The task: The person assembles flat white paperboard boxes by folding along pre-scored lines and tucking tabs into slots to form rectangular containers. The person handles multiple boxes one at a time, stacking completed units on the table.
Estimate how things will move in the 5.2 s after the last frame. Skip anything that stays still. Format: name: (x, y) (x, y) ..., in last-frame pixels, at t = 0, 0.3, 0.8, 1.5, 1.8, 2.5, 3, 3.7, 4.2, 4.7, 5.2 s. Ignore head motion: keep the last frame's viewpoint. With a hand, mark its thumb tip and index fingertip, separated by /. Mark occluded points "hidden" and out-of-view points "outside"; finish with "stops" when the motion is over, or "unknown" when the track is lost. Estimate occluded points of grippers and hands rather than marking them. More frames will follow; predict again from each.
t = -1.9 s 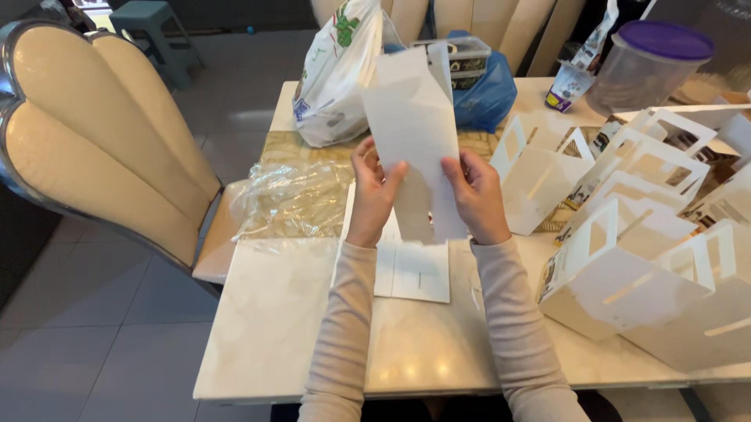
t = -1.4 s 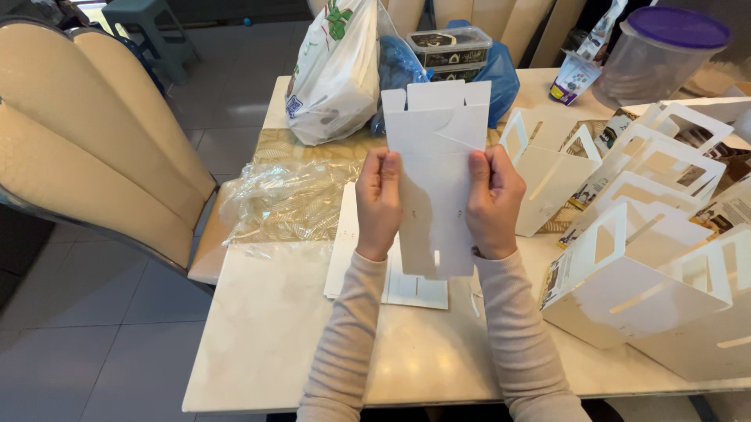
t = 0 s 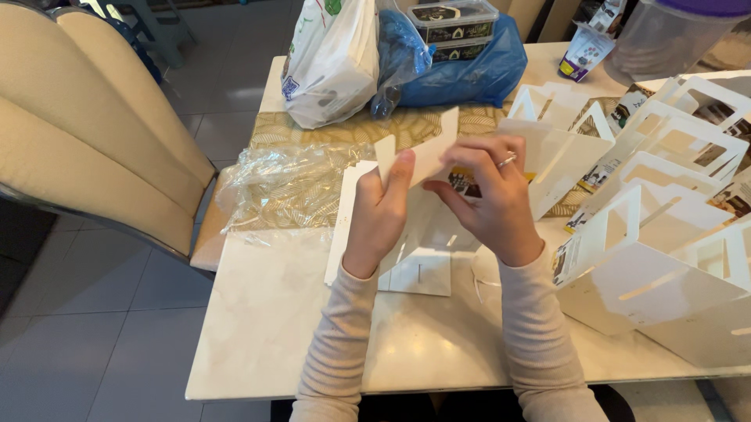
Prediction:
white paperboard box with logo and handle cutouts: (428, 193) (434, 185) (447, 186) (464, 202) (473, 201) (446, 139) (446, 124) (453, 130) (449, 127) (489, 141) (496, 135)
left hand: (406, 157)/(420, 165) (417, 164)/(432, 149) (401, 163)/(393, 107) (410, 202)/(402, 137) (448, 247)/(401, 129) (491, 213)/(479, 161) (482, 188)/(449, 153) (487, 201)/(484, 149) (478, 206)/(444, 133) (485, 222)/(493, 154) (464, 219)/(457, 146)
right hand: (426, 187)/(445, 154) (465, 186)/(458, 169) (466, 208)/(479, 192) (507, 189)/(519, 187) (518, 176)/(537, 177) (491, 174)/(497, 175) (536, 158)/(531, 170) (495, 155)/(504, 157) (486, 181)/(504, 174) (481, 175)/(498, 134) (547, 183)/(552, 170)

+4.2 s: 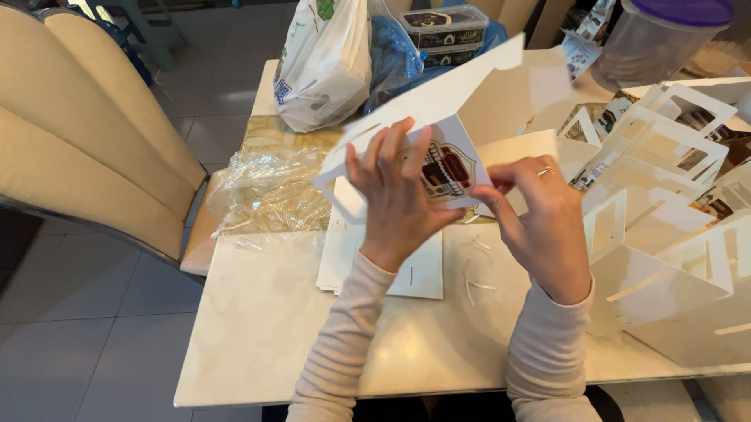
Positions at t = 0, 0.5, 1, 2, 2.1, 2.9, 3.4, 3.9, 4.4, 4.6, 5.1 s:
white paperboard box with logo and handle cutouts: (440, 131) (479, 145) (486, 140) (477, 155) (477, 156) (468, 147) (463, 146) (448, 150) (470, 153) (472, 159) (471, 150)
left hand: (469, 209)/(435, 137) (475, 225)/(483, 159) (455, 223)/(447, 150) (459, 212)/(436, 146) (459, 212)/(436, 146) (464, 205)/(442, 138) (444, 213)/(416, 147) (444, 227)/(442, 157) (449, 231)/(470, 178) (446, 233)/(466, 175) (452, 223)/(466, 176)
right hand: (476, 185)/(493, 178) (471, 179)/(488, 139) (536, 188)/(540, 175) (472, 204)/(500, 142) (473, 203)/(495, 145) (462, 187)/(469, 187) (492, 182)/(504, 184) (487, 178)/(495, 155) (500, 175)/(504, 180) (501, 196)/(509, 177) (507, 178)/(522, 177)

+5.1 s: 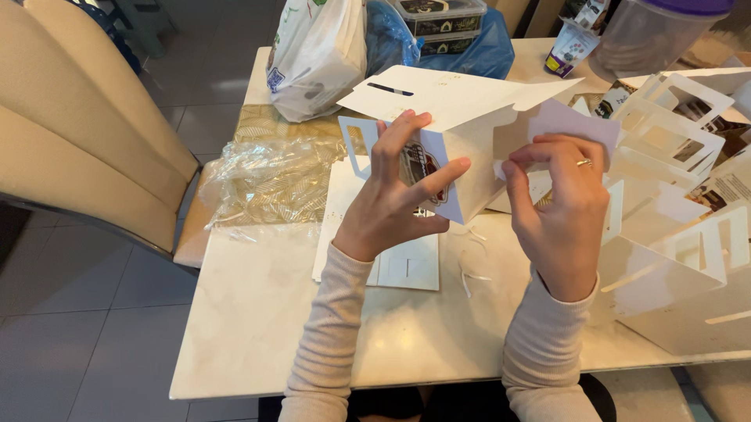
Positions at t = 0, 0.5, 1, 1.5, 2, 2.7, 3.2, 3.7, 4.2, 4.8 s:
white paperboard box with logo and handle cutouts: (469, 138) (474, 136) (469, 194) (430, 161) (422, 213) (435, 219) (459, 210) (459, 205) (456, 203) (462, 185)
left hand: (449, 213)/(465, 165) (447, 223)/(457, 161) (399, 236)/(415, 149) (367, 183)/(384, 102) (354, 152)/(411, 124) (346, 167)/(424, 140) (442, 283)/(434, 154) (460, 269)/(456, 172) (459, 264)/(452, 164) (464, 216)/(429, 124)
right hand: (506, 166)/(521, 166) (510, 164)/(523, 158) (546, 191)/(542, 124) (467, 193)/(468, 135) (432, 235)/(433, 205) (472, 215)/(489, 207) (505, 204)/(513, 184) (501, 205)/(510, 188) (473, 208)/(491, 186) (523, 156)/(526, 154)

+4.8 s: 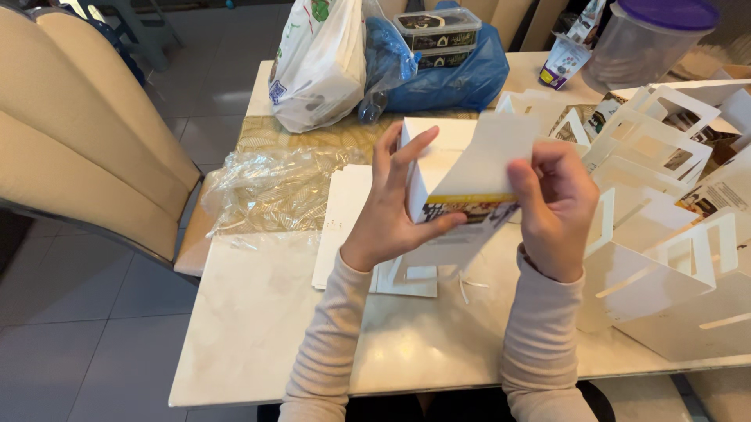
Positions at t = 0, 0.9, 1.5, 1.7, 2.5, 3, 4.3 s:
white paperboard box with logo and handle cutouts: (460, 193) (433, 191) (449, 189) (444, 190) (458, 217) stops
left hand: (462, 224)/(428, 134) (463, 213)/(443, 143) (435, 199)/(419, 151) (437, 228)/(419, 156) (445, 275)/(471, 198) (451, 274)/(479, 196) (458, 273)/(481, 195)
right hand: (518, 165)/(522, 163) (461, 190)/(466, 191) (491, 170)/(510, 171) (500, 176)/(513, 173) (489, 188)/(498, 181) (508, 185)/(505, 176) (504, 185)/(505, 178)

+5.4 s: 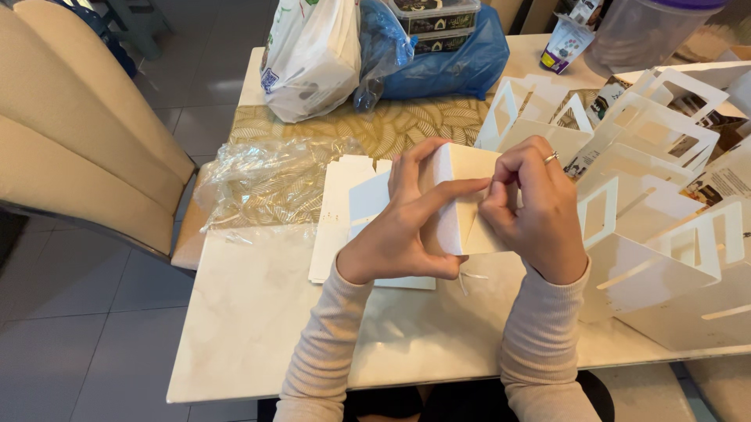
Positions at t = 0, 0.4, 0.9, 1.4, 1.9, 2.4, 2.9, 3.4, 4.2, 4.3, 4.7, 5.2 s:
white paperboard box with logo and handle cutouts: (452, 202) (443, 187) (433, 157) (427, 143) (426, 135) (433, 139) (443, 144) (477, 110) outside outside outside (747, 194)
assembled white box with handle cutouts: (636, 252) (636, 252) (636, 252) (636, 252) (636, 252) (636, 252) (636, 252) (636, 252) (636, 252) (636, 252) (623, 291) (584, 277)
left hand: (460, 263)/(482, 187) (437, 254)/(446, 156) (428, 232)/(417, 149) (426, 218)/(412, 154) (439, 226)/(448, 173) (442, 227)/(430, 163) (357, 141)/(353, 113) (379, 167)/(428, 152) (588, 259)/(594, 178) (583, 287)/(600, 213) (612, 294)/(566, 224) (575, 325)/(522, 222)
right hand: (498, 183)/(506, 174) (568, 163)/(576, 167) (520, 170)/(527, 148) (494, 170)/(498, 161) (490, 161)/(499, 161) (481, 167)/(514, 146) (567, 164)/(548, 129) (526, 218)/(637, 114) outside outside outside (725, 233)/outside

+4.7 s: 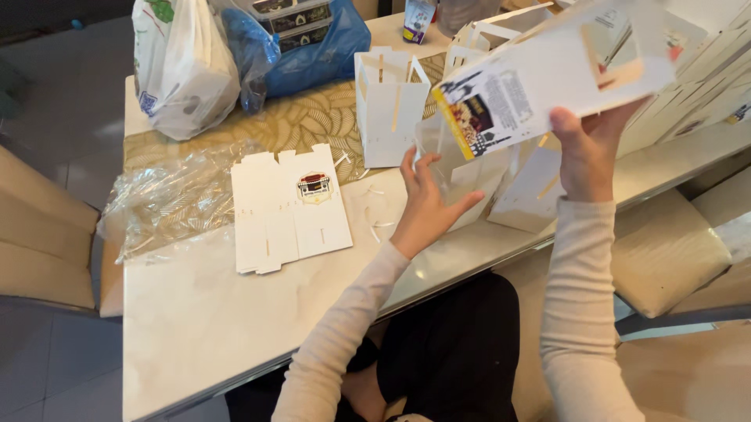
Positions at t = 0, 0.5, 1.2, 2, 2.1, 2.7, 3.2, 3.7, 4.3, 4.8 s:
white paperboard box with logo and handle cutouts: (552, 80) (508, 85) (485, 98) (459, 127) (457, 127) (465, 127) (473, 127) stops
assembled white box with handle cutouts: (464, 176) (450, 184) (446, 184) (441, 196) stops
assembled white box with handle cutouts: (530, 190) (530, 190) (530, 190) (530, 190) (530, 190) (530, 190) (530, 190) (530, 190) (620, 164) (585, 38)
left hand: (480, 195)/(433, 150) (470, 234)/(407, 163) (466, 212)/(398, 168) (408, 170)/(399, 141) (416, 170)/(407, 141) (417, 160)/(415, 152) (411, 163)/(400, 154) (519, 245)/(508, 206) (512, 240)/(529, 215) (434, 88)/(448, 76)
right hand: (553, 114)/(657, 69) (525, 118)/(646, 39) (485, 136)/(591, 43) (477, 160)/(535, 51) (473, 164)/(525, 55) (474, 169)/(515, 67) (505, 144)/(545, 74) (598, 194)/(625, 180) (565, 197)/(648, 190) (553, 73)/(573, 24)

